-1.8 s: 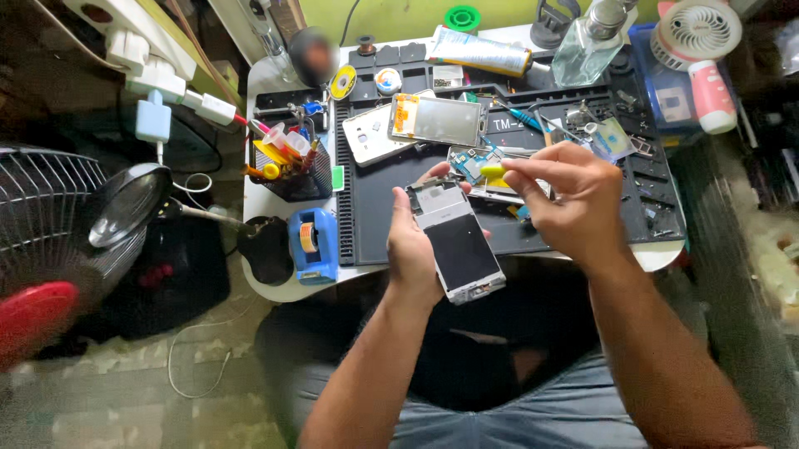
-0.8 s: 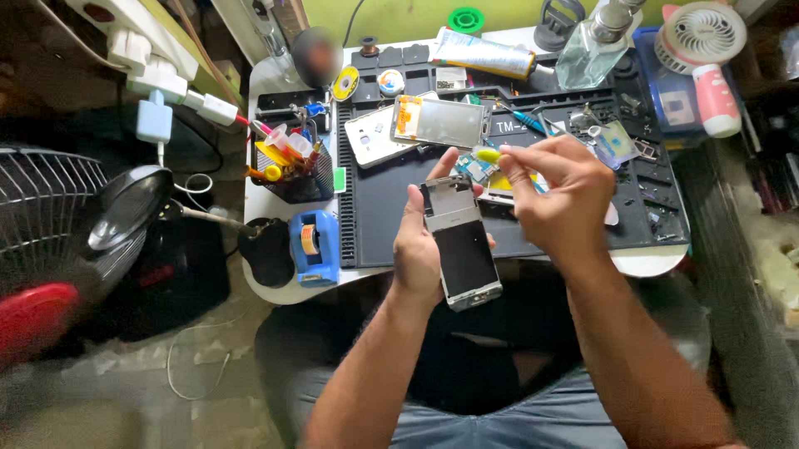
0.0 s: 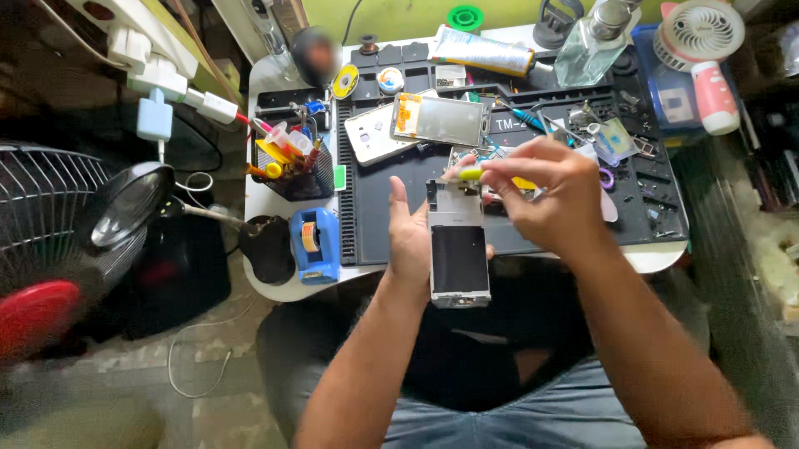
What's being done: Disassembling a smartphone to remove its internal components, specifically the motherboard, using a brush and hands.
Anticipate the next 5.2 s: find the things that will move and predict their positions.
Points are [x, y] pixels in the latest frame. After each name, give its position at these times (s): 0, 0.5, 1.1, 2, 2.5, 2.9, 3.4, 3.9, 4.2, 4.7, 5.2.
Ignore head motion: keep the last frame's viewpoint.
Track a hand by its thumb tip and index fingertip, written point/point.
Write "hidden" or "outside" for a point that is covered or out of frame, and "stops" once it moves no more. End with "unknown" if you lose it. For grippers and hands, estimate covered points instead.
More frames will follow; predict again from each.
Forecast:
smartphone midframe chassis: [458, 243] [463, 242] [461, 243] [457, 232] [443, 217] [451, 224] [449, 225] [450, 226] [453, 226] [460, 233] [460, 221]
yellow toothbrush: [497, 177] [501, 168] [465, 216] [503, 179] [485, 231] [500, 212] [508, 239] [502, 243] [506, 190] [502, 192] [516, 201]
left hand: [391, 181]/[468, 160] [391, 183]/[470, 168] [381, 177]/[468, 152] [386, 171]/[465, 151] [390, 162]/[434, 145] [401, 162]/[447, 148] [407, 162]/[452, 150] [407, 160]/[454, 151] [410, 162]/[458, 151] [418, 171]/[468, 161] [412, 158]/[455, 148]
right hand: [479, 188]/[472, 183] [481, 172]/[475, 169] [471, 194]/[465, 191] [493, 172]/[493, 170] [484, 210]/[481, 208] [491, 206]/[490, 203] [497, 227]/[493, 231] [495, 251]/[492, 256] [495, 209]/[491, 211] [490, 184]/[489, 184] [507, 228]/[503, 222]

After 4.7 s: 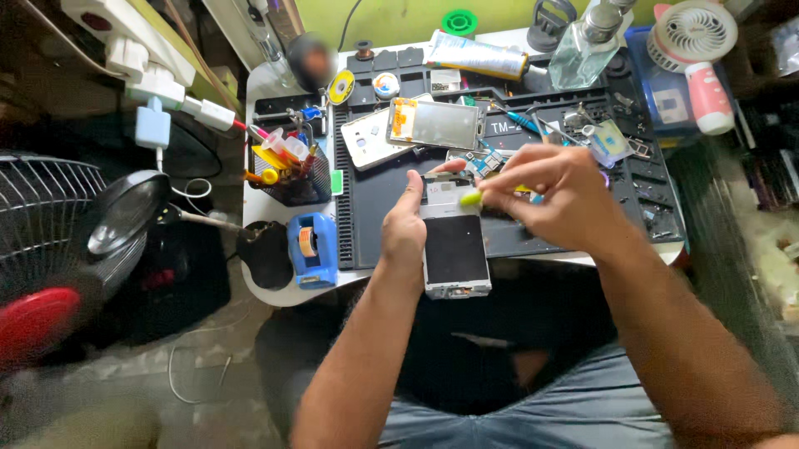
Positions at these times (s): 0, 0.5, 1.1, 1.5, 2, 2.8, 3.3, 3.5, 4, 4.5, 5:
smartphone midframe chassis: [454, 236] [454, 223] [454, 188] [439, 195] [434, 193] [423, 187] [425, 191] [424, 193] [426, 192] [427, 194] [415, 193]
yellow toothbrush: [494, 195] [508, 204] [533, 240] [557, 182] [559, 204] [524, 192] [529, 199] [531, 204] [535, 211] [527, 213] [487, 262]
left hand: [411, 174]/[461, 164] [405, 161]/[449, 151] [387, 152]/[428, 127] [364, 164]/[388, 137] [364, 183]/[375, 150] [465, 194]/[420, 155] [465, 202]/[418, 155] [465, 204]/[418, 155] [465, 207]/[419, 154] [460, 197]/[416, 152] [409, 186]/[401, 140]
right hand: [482, 186]/[482, 186] [500, 230]/[496, 224] [533, 219]/[538, 210] [550, 197]/[545, 197] [509, 210]/[490, 186] [485, 196]/[482, 207] [483, 204]/[483, 216] [485, 206]/[490, 217] [488, 209]/[494, 218] [485, 213]/[486, 222] [466, 213]/[464, 207]

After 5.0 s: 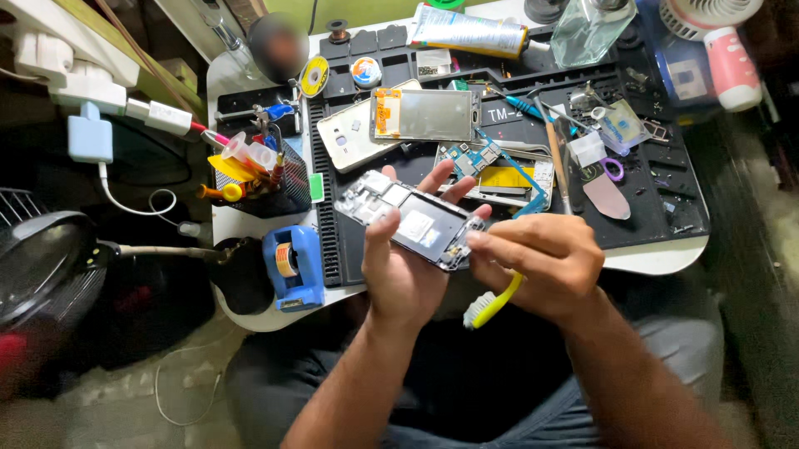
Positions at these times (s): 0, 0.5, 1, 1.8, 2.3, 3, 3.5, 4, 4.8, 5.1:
smartphone midframe chassis: [411, 221] [391, 222] [394, 222] [390, 221] [428, 220] [464, 235] [473, 257] [470, 256] [473, 252] [475, 243]
yellow toothbrush: [499, 301] [536, 235] [518, 249] [458, 263] [531, 198] [545, 175] [563, 156] [573, 163] [544, 208] [548, 222]
left hand: [403, 216]/[391, 155] [382, 212]/[371, 158] [369, 209]/[368, 160] [361, 212]/[372, 168] [361, 212]/[466, 212] [410, 202]/[453, 164] [430, 209]/[478, 175] [463, 228]/[469, 173] [485, 233]/[491, 187] [487, 252]/[491, 200]
right hand: [472, 240]/[469, 237] [481, 245]/[463, 252] [467, 244]/[470, 257] [466, 254]/[457, 235] [525, 199]/[523, 187] [542, 174]/[544, 172] [577, 160]/[566, 158] [588, 167]/[561, 159] [490, 219]/[493, 198] [495, 227]/[500, 203]

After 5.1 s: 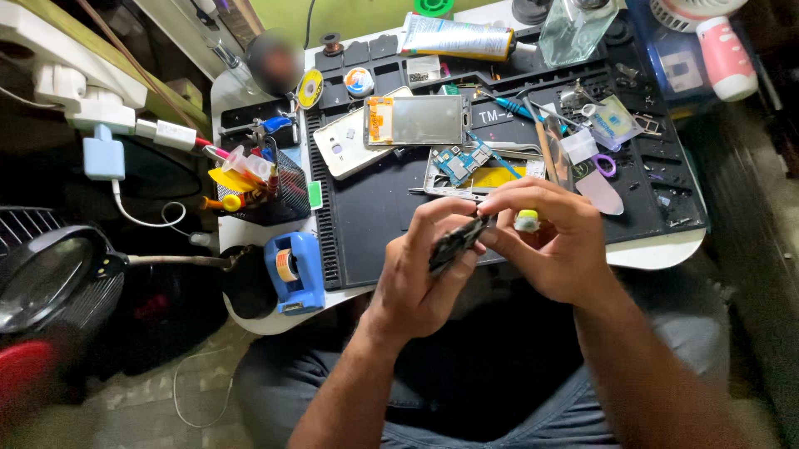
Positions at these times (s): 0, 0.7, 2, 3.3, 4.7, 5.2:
smartphone midframe chassis: [457, 243] [467, 259] [462, 243] [454, 267] [459, 281] [451, 299]
yellow toothbrush: [528, 221] [551, 271] [536, 207] [543, 223] [539, 215] [523, 241]
left hand: [468, 252]/[469, 202] [480, 269]/[486, 233] [476, 247]/[459, 212] [399, 211]/[469, 210] [449, 232]/[450, 196] [439, 277]/[445, 201]
right hand: [478, 228]/[481, 204] [488, 242]/[496, 242] [501, 214]/[481, 210] [480, 239]/[486, 195] [490, 227]/[491, 194] [474, 256]/[470, 231]

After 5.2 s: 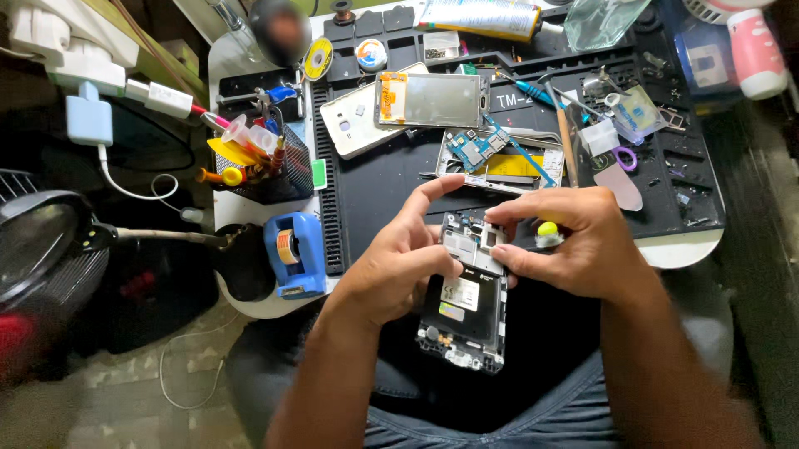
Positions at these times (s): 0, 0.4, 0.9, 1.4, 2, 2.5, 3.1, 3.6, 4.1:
smartphone midframe chassis: [466, 291] [463, 296] [438, 250] [445, 245] [450, 242] [449, 242] [443, 228] [452, 227] [462, 235]
yellow toothbrush: [547, 233] [545, 255] [499, 216] [497, 228] [498, 240] [500, 241] [500, 227] [523, 194] [521, 199]
left hand: [454, 267]/[462, 187] [450, 268]/[457, 186] [440, 244]/[470, 179] [445, 245]/[466, 185] [446, 252]/[473, 243] [446, 247]/[475, 230] [443, 214]/[459, 194] [462, 209]/[466, 194] [466, 215]/[468, 201]
right hand: [493, 246]/[491, 220] [496, 257]/[483, 234] [474, 225]/[467, 198] [462, 215]/[466, 188] [463, 217]/[470, 182] [470, 212]/[472, 181] [466, 195]/[470, 163] [468, 193]/[472, 164] [471, 193]/[479, 170]

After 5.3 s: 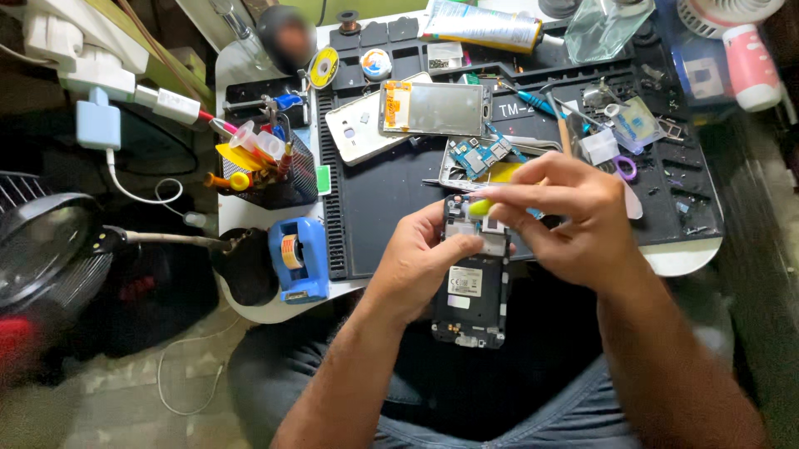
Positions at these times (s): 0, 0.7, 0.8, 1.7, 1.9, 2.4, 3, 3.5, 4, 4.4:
smartphone midframe chassis: [474, 272] [472, 285] [470, 283] [475, 261] [474, 258] [478, 262] [477, 263] [472, 266] [494, 304] [497, 306]
yellow toothbrush: [499, 210] [552, 179] [545, 183] [529, 206] [531, 212] [575, 230] [583, 221] [573, 204] [545, 191] [541, 190]
left hand: [485, 242]/[484, 221] [489, 254]/[507, 216] [487, 251]/[506, 225] [474, 228]/[480, 237] [474, 224]/[483, 228] [470, 226]/[479, 237] [473, 216]/[491, 207] [469, 215]/[480, 195] [464, 227]/[467, 223] [455, 220]/[465, 225]
right hand: [492, 195]/[488, 174] [531, 167]/[534, 155] [527, 172]/[530, 160] [496, 214]/[490, 202] [493, 224]/[491, 205] [497, 224]/[494, 207] [496, 222]/[491, 203] [491, 213]/[488, 204] [486, 226]/[479, 219] [490, 225]/[480, 219]

